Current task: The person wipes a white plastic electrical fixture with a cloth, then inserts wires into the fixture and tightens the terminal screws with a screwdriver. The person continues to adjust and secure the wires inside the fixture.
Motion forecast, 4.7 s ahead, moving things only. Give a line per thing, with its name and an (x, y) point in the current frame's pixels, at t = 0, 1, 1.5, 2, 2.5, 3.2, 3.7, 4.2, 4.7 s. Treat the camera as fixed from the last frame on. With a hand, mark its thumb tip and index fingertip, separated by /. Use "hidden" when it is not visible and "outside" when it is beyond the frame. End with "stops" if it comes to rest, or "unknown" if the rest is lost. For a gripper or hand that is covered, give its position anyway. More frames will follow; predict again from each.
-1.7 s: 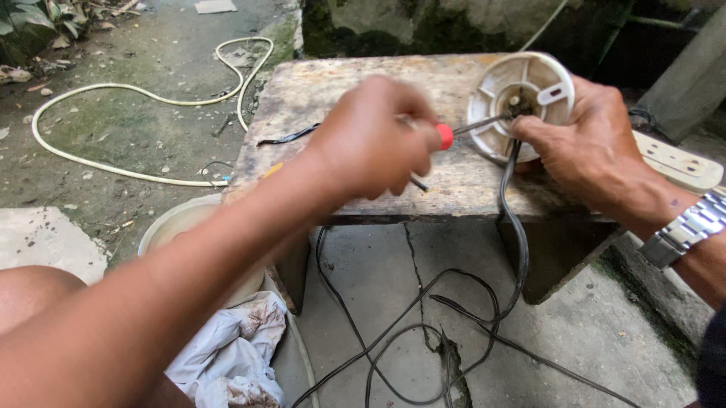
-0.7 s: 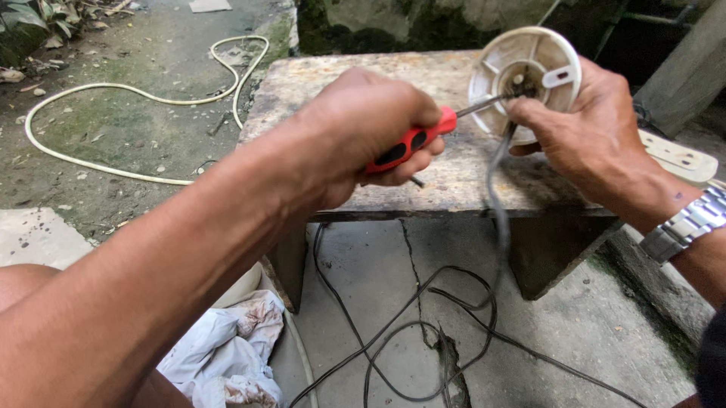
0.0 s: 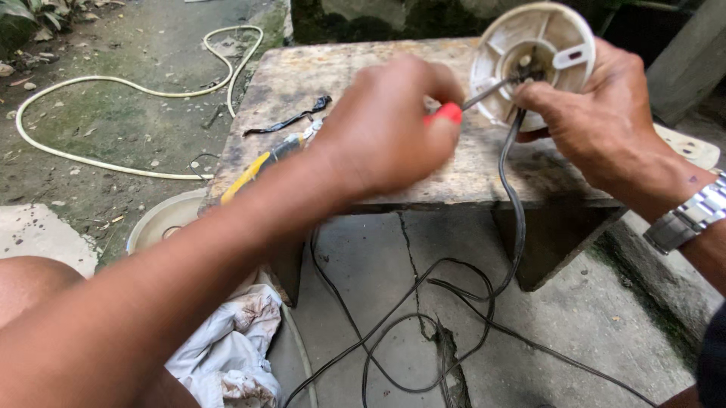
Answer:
white round plastic lamp fixture: (532, 63) (536, 64) (535, 62) (533, 73) (532, 70) (527, 81) (545, 55) (537, 48) (549, 36)
red-handled screwdriver: (449, 113) (440, 108) (442, 106) (459, 111) (438, 109) (450, 117) (450, 83) (438, 67) (452, 67)
black electrical cord: (521, 232) (511, 231) (501, 228) (506, 232) (503, 231) (504, 236) (500, 217) (462, 214) (485, 222)
left hand: (444, 113)/(457, 109) (442, 90)/(456, 107) (447, 86)/(452, 104) (439, 107)/(439, 128) (449, 82)/(459, 106) (427, 121)/(446, 124) (432, 83)/(451, 83) (474, 89)/(454, 114) (484, 106)/(484, 107)
right hand: (526, 90)/(526, 55) (526, 91)/(526, 67) (520, 95)/(521, 66) (519, 112)/(520, 80) (522, 104)/(526, 69) (517, 116)/(516, 84) (527, 86)/(537, 51) (572, 40)/(520, 29) (579, 27)/(527, 4)

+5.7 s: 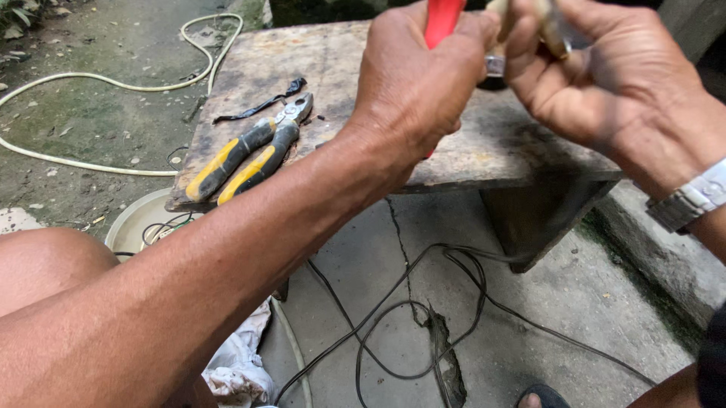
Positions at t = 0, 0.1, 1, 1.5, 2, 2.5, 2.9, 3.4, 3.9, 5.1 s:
white round plastic lamp fixture: (539, 20) (539, 12) (597, 7) (578, 18) (507, 29) (497, 30) (496, 28) (500, 26) (487, 25) (513, 28)
red-handled screwdriver: (442, 23) (443, 24) (457, 18) (462, 19) (418, 102) (411, 95) (417, 91) (412, 86) (397, 80) (411, 87)
black electrical cord: (573, 210) (636, 214) (645, 214) (645, 216) (509, 207) (480, 206) (492, 203) (510, 202) (534, 199) (484, 203)
left hand: (486, 21)/(481, 60) (486, 19)/(480, 60) (505, 13)/(499, 42) (509, 11)/(500, 42) (448, 28)/(451, 48) (434, 27)/(438, 37) (435, 21)/(440, 34) (433, 9)/(439, 28) outside/(426, 17) (439, 1)/(445, 28)
right hand: (547, 2)/(522, 5) outside/(554, 7) outside/(618, 21) outside/(552, 8) (526, 25)/(517, 19) (521, 58)/(488, 35) (500, 45)/(464, 47) (478, 75)/(471, 66) (478, 70)/(468, 59) (495, 55)/(473, 57)

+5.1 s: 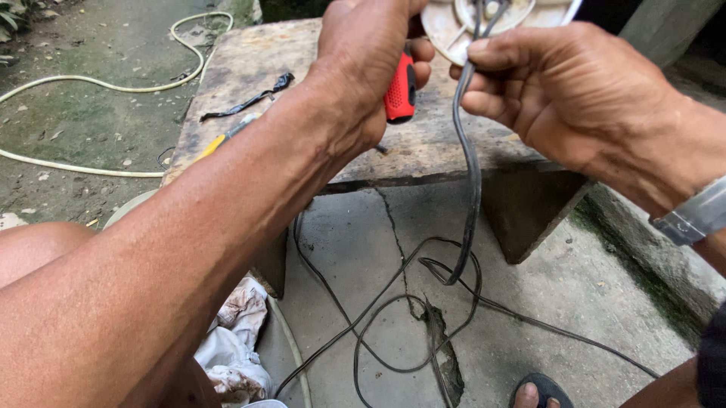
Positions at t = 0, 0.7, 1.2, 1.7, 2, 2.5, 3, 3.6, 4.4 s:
white round plastic lamp fixture: (497, 16) (520, 9) (524, 12) (527, 12) (531, 11) (533, 12) (533, 13) (524, 25) (521, 31)
red-handled screwdriver: (399, 79) (409, 83) (424, 33) (433, 26) (437, 23) (441, 26) (446, 30) (450, 23) (453, 29)
black electrical cord: (474, 193) (446, 174) (445, 175) (446, 176) (445, 176) (449, 176) (462, 182) (463, 183) (475, 186)
left hand: outside/(431, 18) (453, 29)/(453, 53) (466, 60)/(456, 74) (470, 56)/(465, 68) (474, 51)/(464, 59) (475, 49)/(472, 66) (485, 48)/(476, 68) (479, 50)/(477, 51) (486, 51)/(480, 48)
right hand: (479, 44)/(458, 46) (488, 27)/(473, 34) (492, 28)/(487, 29) (493, 24)/(485, 26) (500, 15)/(489, 20) (509, 9)/(498, 24) (505, 20)/(496, 32) (513, 49)/(497, 54) (509, 54)/(494, 54)

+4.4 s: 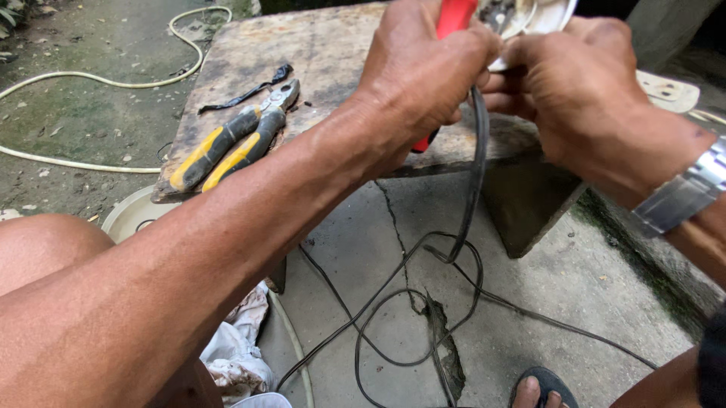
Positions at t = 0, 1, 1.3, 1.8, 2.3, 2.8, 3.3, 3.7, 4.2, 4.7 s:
white round plastic lamp fixture: (525, 20) (548, 17) (545, 25) (545, 25) (537, 33) (526, 37) (537, 18) (533, 22) (538, 15) (533, 33)
red-handled screwdriver: (455, 18) (463, 74) (464, 79) (444, 133) (456, 106) (440, 125) (449, 87) (437, 118) (435, 113) (457, 90)
black electrical cord: (476, 181) (477, 176) (472, 181) (480, 186) (490, 192) (509, 194) (510, 187) (512, 188) (541, 188) (539, 197)
left hand: (489, 41)/(482, 39) (480, 91)/(461, 119) (459, 103)/(466, 123) (472, 91)/(470, 114) (476, 71)/(499, 89) (464, 90)/(480, 108) (465, 58)/(494, 77) (458, 76)/(465, 95) (460, 76)/(474, 88) (447, 110)/(469, 110)
right hand: (513, 45)/(497, 44) (534, 33)/(535, 19) (531, 46)/(537, 31) (526, 50)/(536, 27) (522, 63)/(537, 22) (517, 65)/(516, 23) (523, 45)/(530, 2) (523, 52)/(528, 1) (529, 47)/(525, 6) (525, 62)/(523, 22)

